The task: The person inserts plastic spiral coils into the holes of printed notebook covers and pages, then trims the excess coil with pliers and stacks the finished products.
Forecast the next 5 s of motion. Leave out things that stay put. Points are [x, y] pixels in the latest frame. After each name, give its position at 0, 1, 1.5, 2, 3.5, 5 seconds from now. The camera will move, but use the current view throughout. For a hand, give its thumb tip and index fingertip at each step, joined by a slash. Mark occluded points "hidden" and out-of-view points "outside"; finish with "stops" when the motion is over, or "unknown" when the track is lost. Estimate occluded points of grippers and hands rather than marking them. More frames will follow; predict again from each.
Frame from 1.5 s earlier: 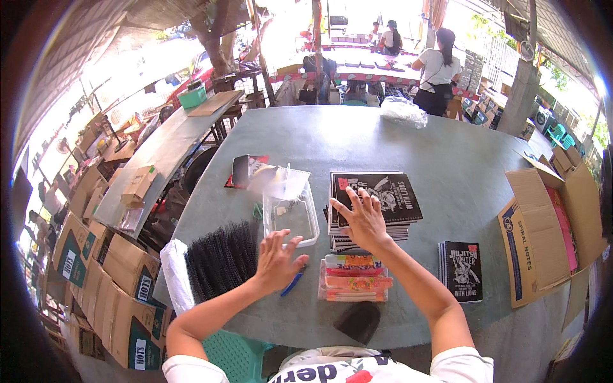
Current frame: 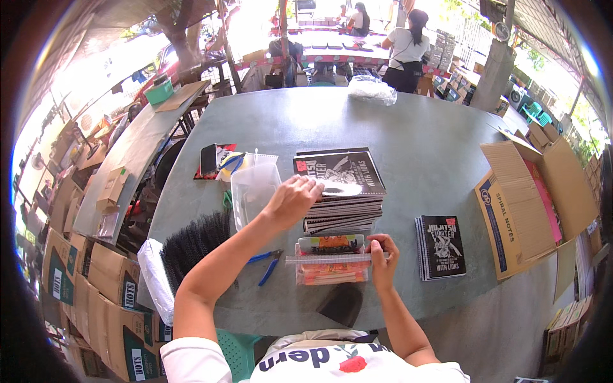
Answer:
bundle of unbound black notebooks: [335, 259] [337, 247] [327, 246] [333, 259] [332, 232] [332, 232]
black plastic spiral coil: hidden hidden [214, 245] [204, 254] [260, 255] [253, 257]
left hand: [316, 197]/[322, 183] [238, 253]/[231, 258] [214, 244]/[210, 249] [206, 246]/[201, 250] [274, 255]/[270, 249] [269, 264]/[264, 253]
right hand: [371, 247]/[368, 240] [382, 229]/[374, 221] [315, 243]/[314, 218] [318, 266]/[310, 255] [286, 253]/[285, 248] [281, 257]/[285, 245]

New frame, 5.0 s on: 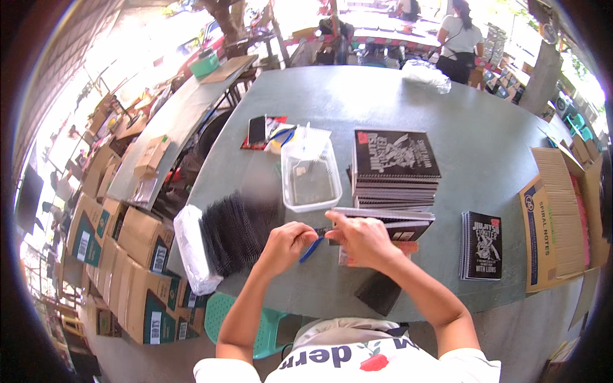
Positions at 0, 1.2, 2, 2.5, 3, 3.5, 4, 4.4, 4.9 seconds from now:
black rubber pad: [379, 292] [307, 235] [296, 235] [325, 233] [331, 228] [359, 238] [375, 259] [382, 227] [400, 231]
black Jiujitsu notebook: [385, 230] [379, 227] [381, 225] [383, 225] [386, 228] [381, 224] [374, 231] [394, 229] [411, 234]
black plastic spiral coil: [299, 233] [312, 223] [321, 222] [337, 223] [349, 224] [371, 215] [368, 225] [383, 222] [384, 227]
left hand: [314, 241]/[310, 229] [290, 228]/[288, 218] [282, 243]/[270, 226] [323, 232]/[329, 221] [332, 229]/[336, 219] [346, 221]/[349, 208] [369, 239]/[375, 230] [378, 228]/[385, 217] [394, 226]/[398, 215]
right hand: [328, 235]/[334, 223] [363, 232]/[360, 226] [377, 232]/[380, 220] [378, 236]/[370, 225] [381, 241]/[370, 227] [404, 218]/[402, 218] [397, 235]/[398, 226] [416, 224]/[395, 227] [419, 230]/[399, 229]

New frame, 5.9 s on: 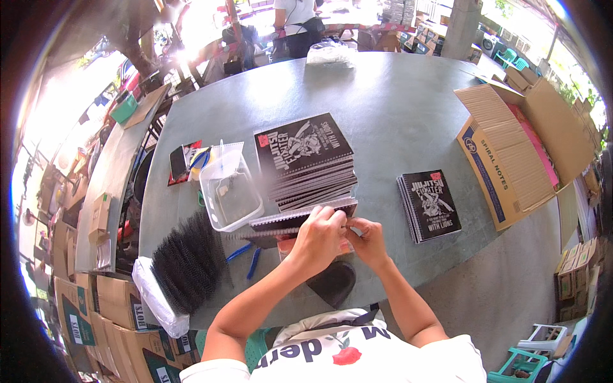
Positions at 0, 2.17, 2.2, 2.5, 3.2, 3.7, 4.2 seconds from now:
blue-handled pliers: [248, 256] [245, 267] [247, 264] [245, 247] [260, 263] [251, 255] hidden
black Jiujitsu notebook: [292, 233] [302, 226] [303, 225] [301, 218] [414, 176] [434, 195] [430, 202]
black plastic spiral coil: [287, 233] [252, 224] [254, 222] [288, 207] [428, 159] [415, 196] [410, 206]
left hand: [340, 230]/[340, 223] [248, 256]/[260, 250] [247, 254]/[264, 248] [252, 251]/[253, 245] [262, 269]/[252, 257] [257, 258]/[246, 250] [258, 244]/[240, 233]
right hand: [343, 231]/[340, 221] [248, 232]/[250, 223] [249, 233]/[251, 223] [251, 227]/[243, 215] [445, 183]/[446, 172] [453, 210]/[456, 198] [454, 213]/[456, 203]

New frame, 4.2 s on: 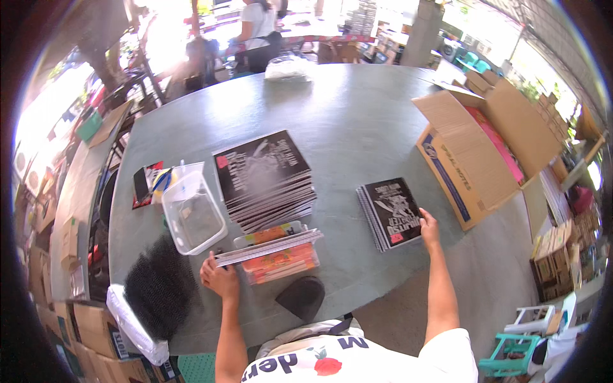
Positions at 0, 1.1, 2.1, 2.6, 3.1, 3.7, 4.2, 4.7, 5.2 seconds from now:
black Jiujitsu notebook: hidden hidden hidden [264, 250] [271, 232] stops
black plastic spiral coil: hidden [161, 284] [138, 278] [113, 290] [209, 270] [212, 273] [204, 264] stops
left hand: [227, 264]/[208, 253] [170, 282]/[167, 286] [128, 266]/[131, 274] [93, 289]/[88, 272] [221, 271]/[213, 258] [230, 269]/[221, 254] [219, 257]/[215, 257] [222, 273]/[215, 260] [265, 279]/[257, 279]
right hand: [420, 220]/[421, 210] [379, 339]/[334, 312] [235, 256]/[225, 219] [258, 275]/[242, 272] [231, 239]/[237, 230] [242, 250]/[232, 243] [241, 257]/[224, 249] [226, 253]/[221, 244] [235, 247]/[231, 240]

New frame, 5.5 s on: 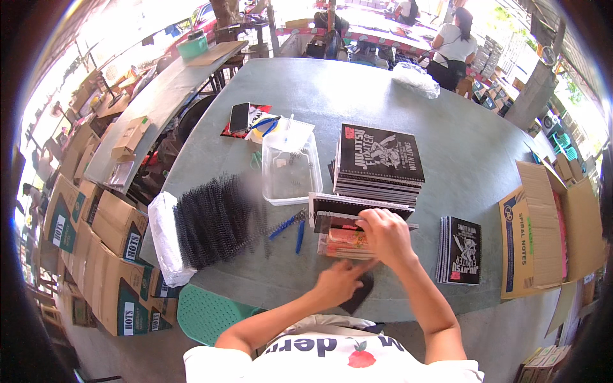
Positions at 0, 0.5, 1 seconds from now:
black rubber pad: [356, 290] [318, 235] [329, 222]
black plastic spiral coil: [273, 230] [290, 217] [305, 212]
left hand: [359, 287]/[366, 265] [306, 232]/[313, 218] [311, 220]/[312, 206]
right hand: [359, 223]/[362, 219] [351, 226]/[345, 219] [354, 236]/[346, 217]

